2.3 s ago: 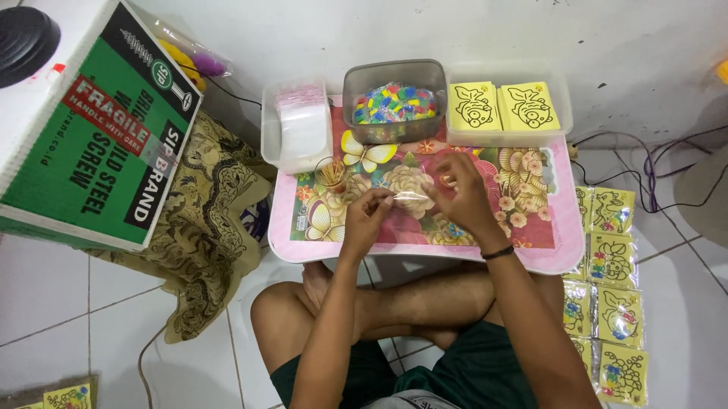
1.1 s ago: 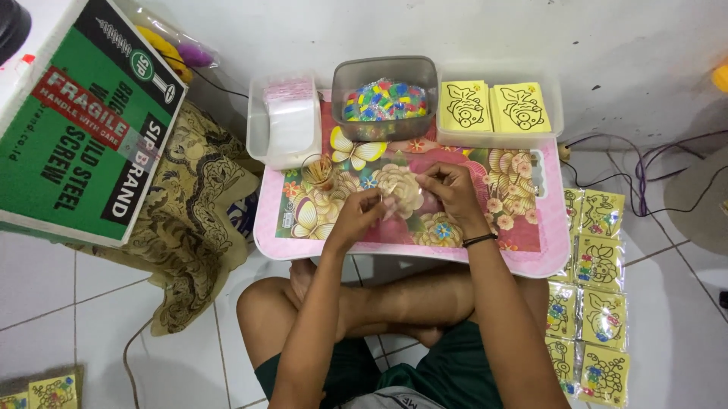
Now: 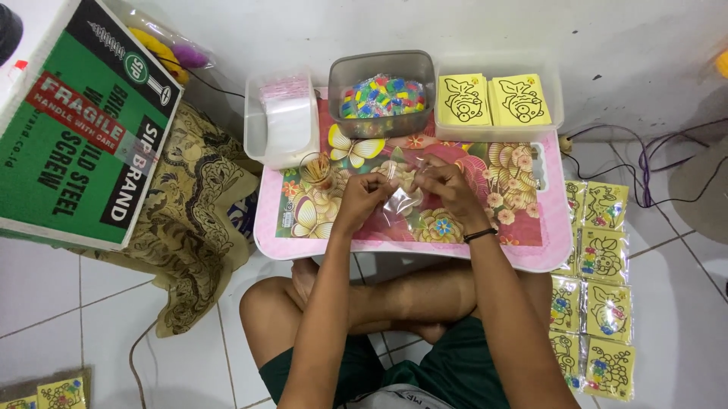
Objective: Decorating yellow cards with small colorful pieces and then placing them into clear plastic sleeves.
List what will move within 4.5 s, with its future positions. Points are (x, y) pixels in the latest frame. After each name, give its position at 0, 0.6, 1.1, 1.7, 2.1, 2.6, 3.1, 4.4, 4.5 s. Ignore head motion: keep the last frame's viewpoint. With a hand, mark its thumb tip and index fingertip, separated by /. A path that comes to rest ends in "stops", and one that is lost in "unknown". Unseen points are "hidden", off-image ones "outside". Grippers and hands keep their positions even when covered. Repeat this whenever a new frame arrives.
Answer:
clear plastic sleeve: (400, 199) (414, 190) (413, 182) (409, 180) (409, 181) (417, 187) (414, 202) (401, 219) (401, 220)
yellow card with fish drawing: (463, 100) (463, 100) (463, 100) (462, 96) (482, 90) (479, 136) (452, 150) (428, 182) (425, 183)
left hand: (395, 184)/(390, 192) (398, 190)/(396, 195) (403, 186)/(401, 191) (401, 183)/(399, 189) (401, 184)/(399, 189) (403, 196)/(402, 201) (403, 198)/(399, 206) stops
right hand: (414, 176)/(415, 193) (429, 161)/(431, 180) (474, 131)/(472, 135) (475, 123)/(469, 100) (496, 90)/(481, 87) (520, 147)/(508, 128) (476, 162)/(486, 145) (453, 172)/(458, 153) (449, 174)/(453, 158)

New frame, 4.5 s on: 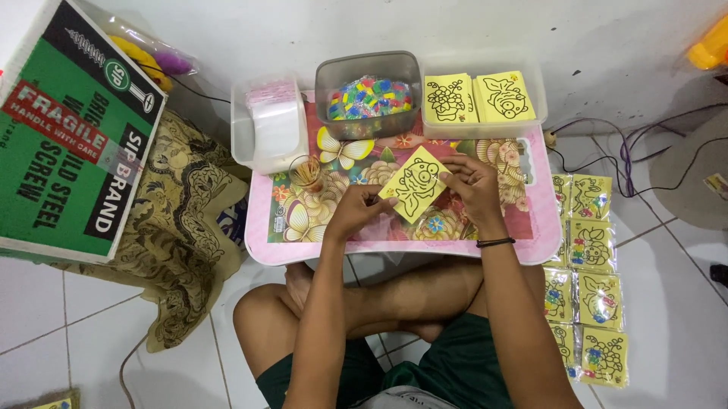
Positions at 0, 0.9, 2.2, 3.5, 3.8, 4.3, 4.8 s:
clear plastic sleeve: (394, 222) (402, 213) (410, 174) (403, 180) stops
yellow card with fish drawing: (416, 184) (397, 217) (397, 177) (391, 182) stops
small packet of colorful pieces: hidden hidden hidden (390, 99) (391, 99) (446, 106) (450, 165)
left hand: (396, 204)/(392, 210) (399, 200)/(390, 211) (380, 183)/(378, 198) (375, 184)/(376, 197) (376, 185)/(379, 191) (373, 182)/(377, 193) (376, 182)/(374, 197)
right hand: (440, 174)/(442, 158) (431, 182)/(418, 190) (468, 159)/(457, 166) (404, 104)/(403, 97) (421, 99)/(406, 74) (468, 108)/(462, 91) (465, 164)/(464, 146)

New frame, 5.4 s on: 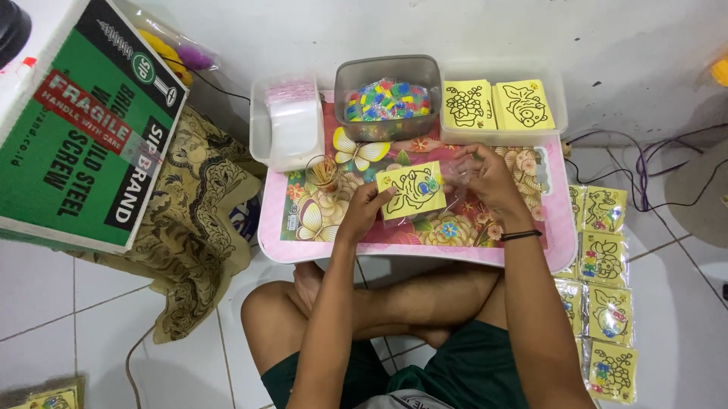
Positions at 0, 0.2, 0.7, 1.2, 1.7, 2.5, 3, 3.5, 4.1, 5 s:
small packet of colorful pieces: (427, 185) (421, 191) (413, 184) (407, 194) (402, 191) (398, 186) (398, 187) (401, 190) (402, 188) (389, 178)
left hand: (389, 190)/(397, 199) (391, 192)/(396, 201) (396, 192)/(396, 203) (402, 198)/(395, 202) (395, 193)/(391, 209) (389, 185)/(391, 201) (393, 187)/(394, 204) (394, 188)/(393, 206) (396, 193)/(395, 208) (386, 182)/(389, 197)
right hand: (444, 182)/(452, 156) (438, 186)/(442, 160) (428, 182)/(432, 183) (424, 196)/(423, 188) (416, 193)/(423, 189) (423, 202)/(442, 205) (426, 209)/(426, 194) (421, 194)/(419, 180) (420, 187)/(427, 187) (494, 134)/(488, 146)

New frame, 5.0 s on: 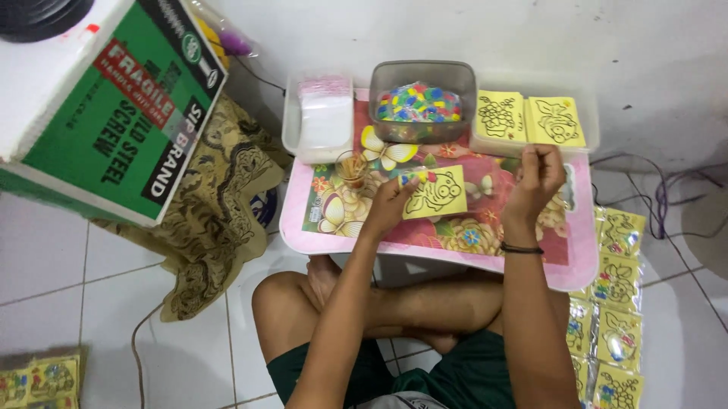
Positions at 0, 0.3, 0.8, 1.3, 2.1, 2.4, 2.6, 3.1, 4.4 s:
clear plastic sleeve: (444, 191) (467, 182) (456, 188) (454, 187) (443, 193) stops
yellow card with fish drawing: (433, 192) (457, 182) (445, 190) (442, 191) (433, 195) stops
small packet of colorful pieces: (417, 178) (402, 179) (431, 178) (429, 177) (419, 180) (417, 181) stops
thin wooden stick: hidden hidden hidden hidden (468, 149) (512, 160) (504, 171) (508, 173) (495, 186)
left hand: (414, 182)/(415, 198) (413, 187)/(412, 184) (414, 180)/(419, 164) (412, 188)/(415, 185) (415, 185)/(414, 201) (413, 185)/(414, 201) (411, 184)/(415, 199) (409, 181)/(416, 196) (407, 179)/(413, 191)
right hand: (530, 144)/(523, 155) (393, 181)/(379, 165) (366, 184)/(362, 176) (358, 185)/(355, 175) (475, 147)/(476, 147) (518, 158)/(522, 159) (508, 175)/(508, 171) (517, 175)/(520, 171) (510, 175)/(511, 180)

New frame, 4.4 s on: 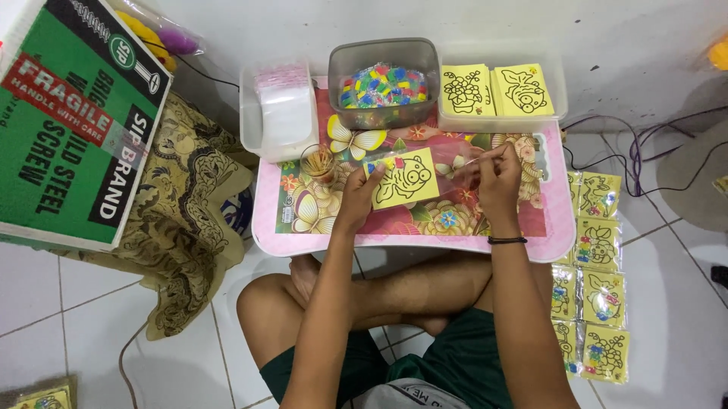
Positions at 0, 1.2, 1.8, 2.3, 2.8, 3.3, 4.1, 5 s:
clear plastic sleeve: (415, 176) (415, 178) (414, 178) (419, 188) (421, 198) (422, 200) (413, 182) (407, 175)
yellow card with fish drawing: (403, 178) (403, 179) (402, 179) (408, 189) (412, 198) (412, 200) (402, 184) (396, 177)
small packet of colorful pieces: (386, 166) (386, 167) (386, 167) (394, 174) (399, 182) (399, 184) (388, 171) (379, 163)
left hand: (379, 167)/(388, 178) (379, 169)/(389, 178) (382, 168)/(389, 180) (388, 175)/(392, 187) (394, 183)/(394, 196) (392, 187)/(392, 200) (383, 171)/(389, 186) (372, 162)/(378, 174)
right hand: (482, 152)/(483, 157) (498, 149)/(492, 147) (484, 147)/(480, 147) (466, 154)/(466, 153) (432, 164)/(434, 164) (430, 164)/(430, 165) (462, 149)/(460, 151) (434, 174)/(435, 162)

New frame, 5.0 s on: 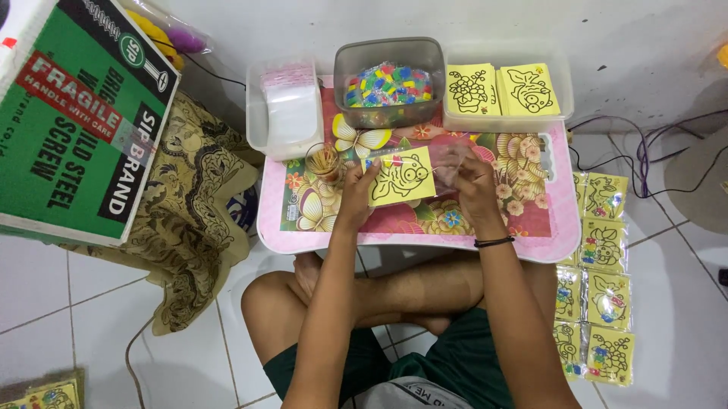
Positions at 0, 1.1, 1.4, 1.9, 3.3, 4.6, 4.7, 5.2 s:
clear plastic sleeve: (412, 174) (407, 165) (407, 166) (409, 172) (428, 173) (418, 194) (417, 194) (417, 188)
yellow card with fish drawing: (400, 176) (398, 169) (399, 169) (401, 173) (422, 177) (416, 202) (416, 201) (416, 190)
small packet of colorful pieces: (383, 161) (376, 158) (378, 158) (387, 161) (410, 189) (414, 214) (415, 214) (412, 204)
left hand: (376, 161)/(383, 173) (367, 159)/(378, 165) (370, 158)/(381, 165) (377, 162)/(387, 168) (399, 170)/(405, 173) (395, 170)/(400, 169) (394, 169)/(399, 168) (387, 161)/(391, 159)
right hand: (439, 173)/(439, 161) (447, 165)/(433, 163) (443, 168)/(428, 164) (425, 185)/(413, 171) (459, 156)/(466, 156) (435, 174)/(439, 151) (434, 173)/(435, 151) (431, 172)/(439, 172)

